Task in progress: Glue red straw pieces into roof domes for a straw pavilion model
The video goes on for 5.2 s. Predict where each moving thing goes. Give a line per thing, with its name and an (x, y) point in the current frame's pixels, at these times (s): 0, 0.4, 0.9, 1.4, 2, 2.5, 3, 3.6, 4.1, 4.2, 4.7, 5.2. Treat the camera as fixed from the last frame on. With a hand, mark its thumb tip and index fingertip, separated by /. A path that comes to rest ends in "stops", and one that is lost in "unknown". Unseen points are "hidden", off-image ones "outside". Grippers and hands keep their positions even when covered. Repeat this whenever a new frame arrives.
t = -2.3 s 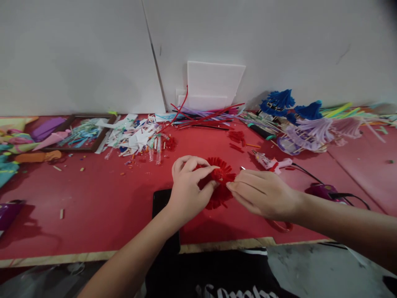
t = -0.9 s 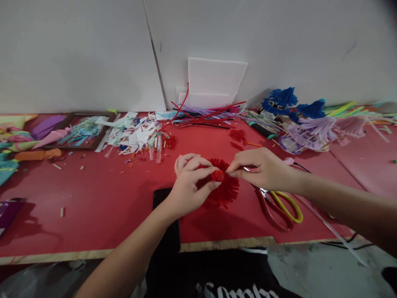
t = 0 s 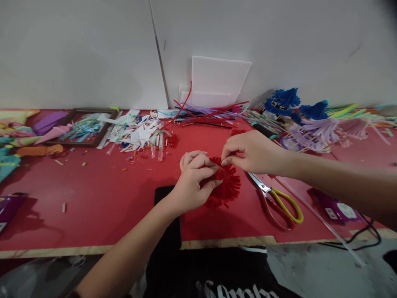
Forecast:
red pavilion model: (222, 184) (223, 183) (214, 186) (217, 178) (218, 178) (216, 177) (216, 177) (219, 178) (219, 178) (220, 177) (214, 176) (217, 174)
left hand: (219, 179)/(222, 177) (223, 181)/(222, 173) (211, 174)/(211, 173) (216, 169)/(213, 163) (215, 171)/(213, 169) (210, 170)/(211, 167) (213, 168)/(212, 161) (216, 168)/(218, 155) (213, 168)/(218, 157) (216, 168)/(218, 158) (194, 150)/(205, 154) (224, 176)/(213, 169)
right hand: (227, 158)/(225, 165) (224, 156)/(226, 158) (223, 176)/(218, 180) (231, 175)/(228, 180) (231, 169)/(230, 177) (226, 165)/(211, 162) (225, 166)/(212, 163) (225, 165)/(213, 164) (226, 164)/(215, 164) (225, 164)/(214, 164) (227, 163)/(215, 163) (228, 163)/(216, 162)

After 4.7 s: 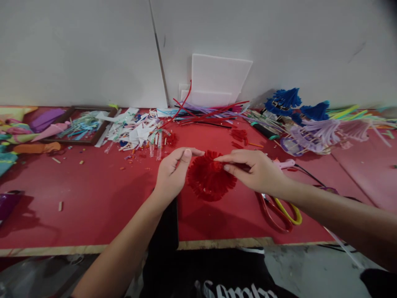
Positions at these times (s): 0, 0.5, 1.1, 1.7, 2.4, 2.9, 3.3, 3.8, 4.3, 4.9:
left hand: (192, 149)/(203, 154) (222, 177)/(211, 170) (211, 167)/(211, 159) (221, 172)/(213, 162) (215, 169)/(218, 154) (216, 171)/(219, 158) (215, 169)/(217, 151) (216, 169)/(211, 150) (213, 167)/(208, 153) (208, 167)/(205, 152)
right hand: (225, 164)/(214, 163) (227, 163)/(215, 163) (223, 166)/(219, 169) (225, 166)/(219, 171) (224, 163)/(220, 168) (226, 164)/(220, 170) (225, 163)/(220, 169) (226, 164)/(220, 170) (219, 163)/(212, 163) (218, 161)/(213, 163)

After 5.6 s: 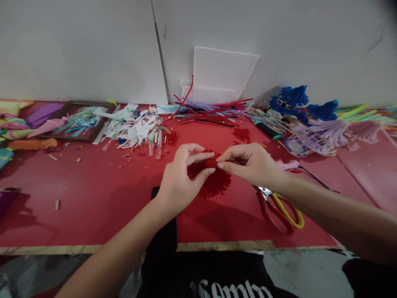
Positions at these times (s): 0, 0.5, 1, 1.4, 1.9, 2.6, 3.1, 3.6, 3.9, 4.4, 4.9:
left hand: (213, 170)/(204, 152) (214, 171)/(204, 156) (213, 172)/(206, 160) (217, 178)/(208, 159) (216, 173)/(206, 158) (219, 173)/(203, 146) (212, 167)/(206, 151) (217, 170)/(200, 144) (213, 167)/(202, 149) (213, 166)/(205, 152) (212, 165)/(206, 158)
right hand: (217, 166)/(216, 168) (221, 167)/(216, 168) (220, 166)/(217, 170) (221, 171)/(220, 176) (224, 168)/(220, 171) (218, 164)/(215, 165) (218, 161)/(215, 163) (217, 161)/(216, 166) (219, 161)/(218, 167) (219, 162)/(214, 162) (218, 161)/(215, 165)

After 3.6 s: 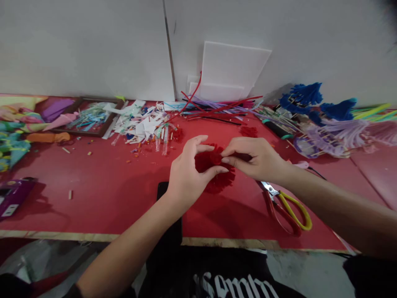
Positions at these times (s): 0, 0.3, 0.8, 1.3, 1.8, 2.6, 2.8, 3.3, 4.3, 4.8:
red pavilion model: (216, 170) (217, 170) (218, 169) (219, 169) (219, 168) (222, 166) (223, 166) (224, 168) (225, 173) (225, 172)
left hand: (224, 166)/(208, 140) (220, 164)/(209, 145) (220, 162)/(213, 148) (219, 162)/(213, 154) (218, 159)/(212, 150) (224, 164)/(217, 134) (221, 161)/(217, 143) (222, 162)/(218, 139) (221, 169)/(225, 150) (222, 169)/(221, 154)
right hand: (224, 157)/(223, 162) (227, 158)/(225, 164) (226, 159)/(222, 159) (225, 158)/(222, 161) (225, 152)/(220, 156) (228, 155)/(228, 159) (228, 155)/(227, 161) (231, 155)/(225, 158) (233, 165)/(231, 170) (233, 158)/(228, 165)

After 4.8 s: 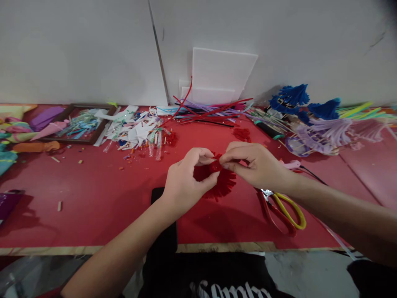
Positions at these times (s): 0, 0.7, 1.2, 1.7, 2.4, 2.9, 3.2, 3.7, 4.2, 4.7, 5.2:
red pavilion model: (217, 176) (217, 179) (222, 180) (218, 178) (212, 175) (216, 176) (212, 172) (214, 169) (213, 168) (210, 164) (203, 164)
left hand: (214, 173)/(212, 158) (217, 168)/(216, 163) (218, 172)/(217, 166) (213, 167)/(214, 160) (220, 178)/(211, 155) (218, 180)/(214, 139) (218, 176)/(203, 135) (223, 178)/(215, 147) (216, 195)/(189, 142) (209, 168)/(186, 141) (198, 150)/(180, 140)
right hand: (225, 162)/(220, 169) (220, 165)/(216, 166) (222, 164)/(218, 169) (222, 166)/(222, 169) (216, 170)/(210, 165) (218, 181)/(203, 166) (218, 177)/(211, 165) (212, 174)/(224, 156) (272, 125)/(244, 132) (258, 147)/(245, 149) (218, 174)/(217, 176)

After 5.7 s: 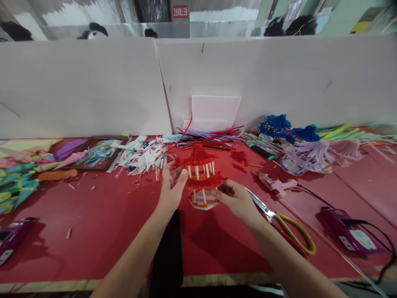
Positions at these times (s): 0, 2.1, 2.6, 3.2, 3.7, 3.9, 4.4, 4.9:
red pavilion model: (201, 175) (344, 175) stops
lilac pavilion model: (308, 157) (305, 155) (269, 166) (212, 183) (207, 186) (206, 177) (201, 164) (201, 164)
left hand: (185, 169)/(175, 162) (193, 188)/(193, 188) (194, 188)/(194, 188) (193, 191)/(189, 178) (195, 191)/(192, 181) (188, 186)/(183, 176) (184, 184)/(182, 180) (185, 184)/(187, 187)
right hand: (212, 191)/(217, 193) (318, 135)/(322, 130) unknown

